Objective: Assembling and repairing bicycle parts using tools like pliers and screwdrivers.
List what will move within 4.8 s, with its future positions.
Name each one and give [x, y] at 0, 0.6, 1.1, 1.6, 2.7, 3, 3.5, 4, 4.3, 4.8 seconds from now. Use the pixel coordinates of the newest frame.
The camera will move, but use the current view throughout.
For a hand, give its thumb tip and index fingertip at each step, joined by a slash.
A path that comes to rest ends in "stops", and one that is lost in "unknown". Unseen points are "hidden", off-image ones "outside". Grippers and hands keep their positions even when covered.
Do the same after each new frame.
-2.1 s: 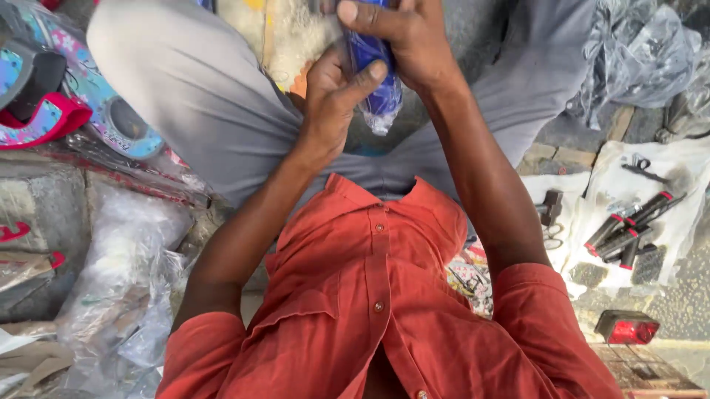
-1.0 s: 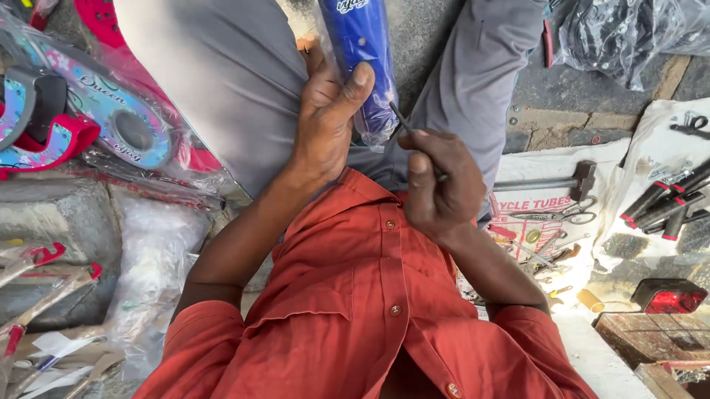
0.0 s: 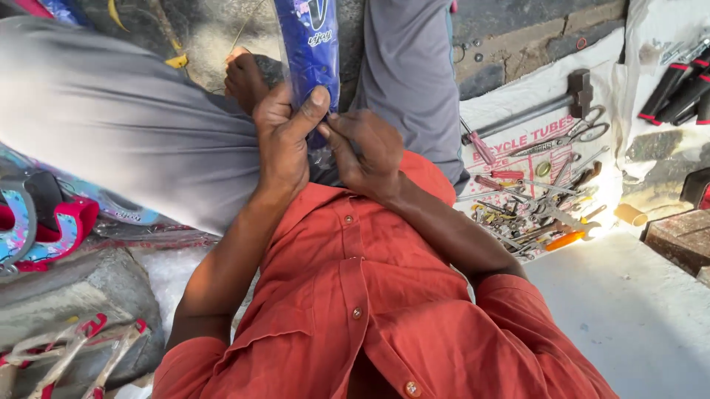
blue plastic-wrapped mudguard: [309, 47] [470, 28] hidden hidden hidden hidden hidden hidden hidden [419, 59]
left hand: [319, 91]/[322, 99] [410, 69]/[394, 83] [419, 63]/[425, 54] [412, 60]/[399, 37] [409, 22]/[406, 20] [390, 18]/[392, 16] [396, 13]/[391, 8] [397, 32]/[382, 12] [303, 16]/[300, 18] [356, 131]/[348, 116]
right hand: [323, 126]/[334, 123] [487, 77]/[500, 70] [435, 65]/[431, 59] [422, 70]/[417, 59] [426, 53]/[422, 60] [413, 55]/[412, 59] [414, 37]/[416, 41] [397, 44]/[395, 41] [411, 46]/[406, 33] outside

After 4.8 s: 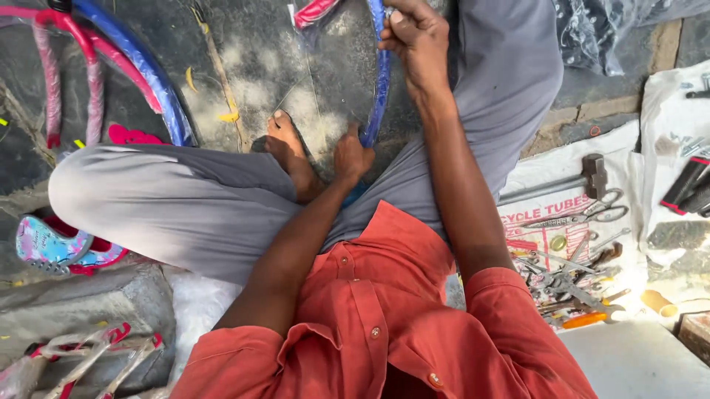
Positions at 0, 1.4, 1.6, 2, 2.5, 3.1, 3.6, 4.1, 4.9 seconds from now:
blue plastic-wrapped mudguard: [382, 55] [221, 103] [235, 102] [259, 85] [256, 90] [257, 103] [246, 109] [243, 103] outside
small metal bolt: hidden [348, 120] [356, 124] hidden hidden hidden [348, 143] hidden hidden
left hand: [364, 142]/[358, 128] [357, 136]/[353, 97] [344, 141]/[351, 99] [321, 112]/[351, 111] [331, 124]/[347, 115] [330, 118]/[350, 114] [325, 118]/[341, 116] [323, 123]/[337, 114] [210, 122]/[230, 124]
right hand: [395, 16]/[388, 3] [359, 133]/[356, 115] [365, 126]/[362, 112] [367, 149]/[378, 131] [352, 168]/[356, 162] [487, 110]/[486, 111] [352, 151]/[358, 141] [351, 132]/[377, 112] unknown

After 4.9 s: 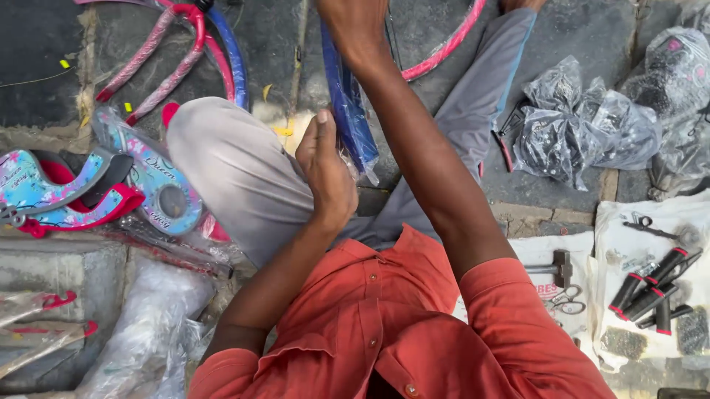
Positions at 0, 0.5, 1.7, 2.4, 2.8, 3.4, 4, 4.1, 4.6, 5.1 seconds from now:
blue plastic-wrapped mudguard: [342, 83] [381, 53] [346, 23] [400, 73] stops
black wire mudguard stay: hidden hidden hidden outside outside [539, 114] [491, 69] [491, 65] [491, 77] [501, 72]
pliers with pink handles: [501, 142] [501, 142] [501, 142] [501, 142] [501, 142] [501, 142] [493, 140] [500, 156] [495, 199] [461, 185]
left hand: [325, 126]/[338, 132] [384, 85]/[383, 87] [370, 102]/[349, 100] [382, 123]/[378, 119] [464, 120]/[462, 119] [547, 144]/[546, 99] [469, 73]/[479, 43] [458, 65]/[479, 45] [454, 71]/[489, 48] [449, 75]/[497, 54]

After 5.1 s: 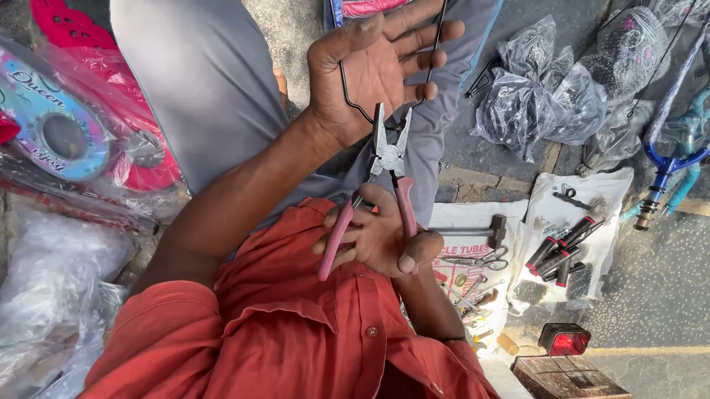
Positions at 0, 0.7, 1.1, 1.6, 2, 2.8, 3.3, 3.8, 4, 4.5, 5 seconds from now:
blue plastic-wrapped mudguard: [336, 11] [336, 11] [336, 11] [336, 11] [336, 11] [336, 11] outside outside [339, 16] [353, 30] [392, 34]
black wire mudguard stay: [438, 33] [437, 32] [439, 35] [430, 75] [425, 100] [433, 87] [487, 56] [496, 62] [508, 111] [545, 143] [548, 134]
pliers with pink handles: [383, 177] [374, 178] [369, 185] [449, 168] [470, 183] [489, 161] stops
small metal bolt: hidden hidden hidden hidden hidden hidden [308, 49] hidden hidden hidden [381, 86]
left hand: [365, 30]/[438, 6] [358, 28]/[435, 16] [363, 29]/[438, 21] unknown
right hand: [405, 272]/[364, 193] [366, 266]/[335, 247] [347, 252]/[331, 251] [448, 205]/[411, 183] [474, 162]/[499, 159] [419, 131]/[400, 20] [488, 61]/[508, 28] [490, 74]/[515, 40] [490, 119]/[540, 93] [432, 113]/[522, 98] [438, 101]/[520, 103]

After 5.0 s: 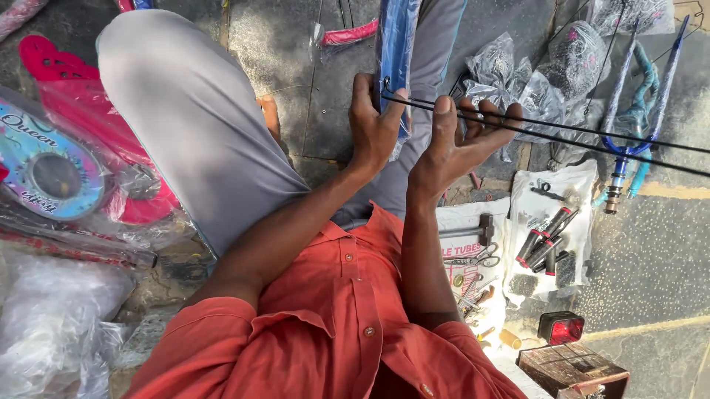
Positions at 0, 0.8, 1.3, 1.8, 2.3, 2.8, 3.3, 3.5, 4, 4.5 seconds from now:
blue plastic-wrapped mudguard: [396, 44] [450, 106] [417, 106] [346, 47] [337, 81] [353, 94] [351, 92] [352, 91] [359, 91] [362, 94]
black wire mudguard stay: [549, 131] [524, 146] [484, 144] [400, 97] [439, 174] [456, 202] [458, 199] [458, 198] [461, 208] [462, 211]
small metal bolt: [386, 93] [387, 162] [358, 141] [299, 118] [310, 162] [314, 164] [317, 166] stops
left hand: [401, 90]/[388, 90] [394, 166]/[391, 160] [361, 143]/[363, 142] [305, 124]/[304, 120] [317, 167]/[317, 159] [325, 180]/[326, 168] stops
right hand: [447, 105]/[519, 104] [458, 178]/[430, 132] [413, 140]/[410, 112] [304, 80]/[304, 75] [400, 96]/[403, 100] [331, 173]/[324, 167] [326, 172]/[324, 162] [332, 171]/[328, 159] [345, 163]/[331, 155] [331, 176]/[329, 167]

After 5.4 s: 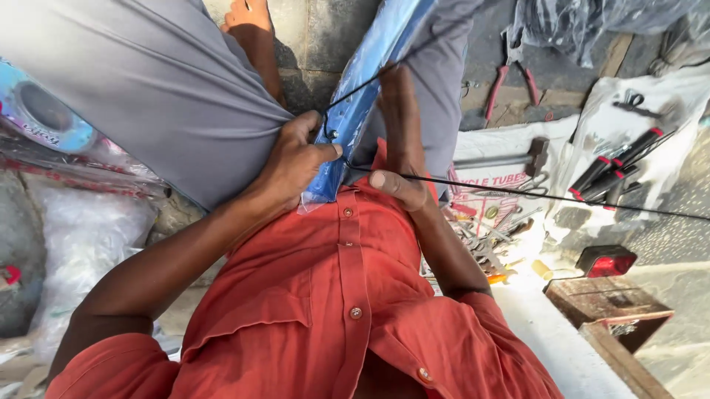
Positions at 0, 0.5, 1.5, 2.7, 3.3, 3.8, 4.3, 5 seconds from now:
blue plastic-wrapped mudguard: [379, 55] [351, 45] [369, 14] [377, 33] outside outside outside outside
black wire mudguard stay: [505, 191] [425, 52] [409, 35] outside hidden hidden hidden hidden
long screwdriver with pink handle: hidden [465, 170] [465, 170] [465, 170] [448, 149] [365, 143] [376, 143] [381, 140]
left hand: [341, 151]/[346, 136] [340, 152]/[338, 141] [299, 122]/[333, 129] [376, 79]/[375, 67] outside outside outside outside
right hand: [358, 196]/[399, 83] [378, 133]/[335, 122] [396, 46]/[350, 56] [511, 71]/[504, 67] [452, 163]/[458, 164] [382, 222]/[413, 184] [395, 225]/[419, 204] [403, 221]/[405, 214]

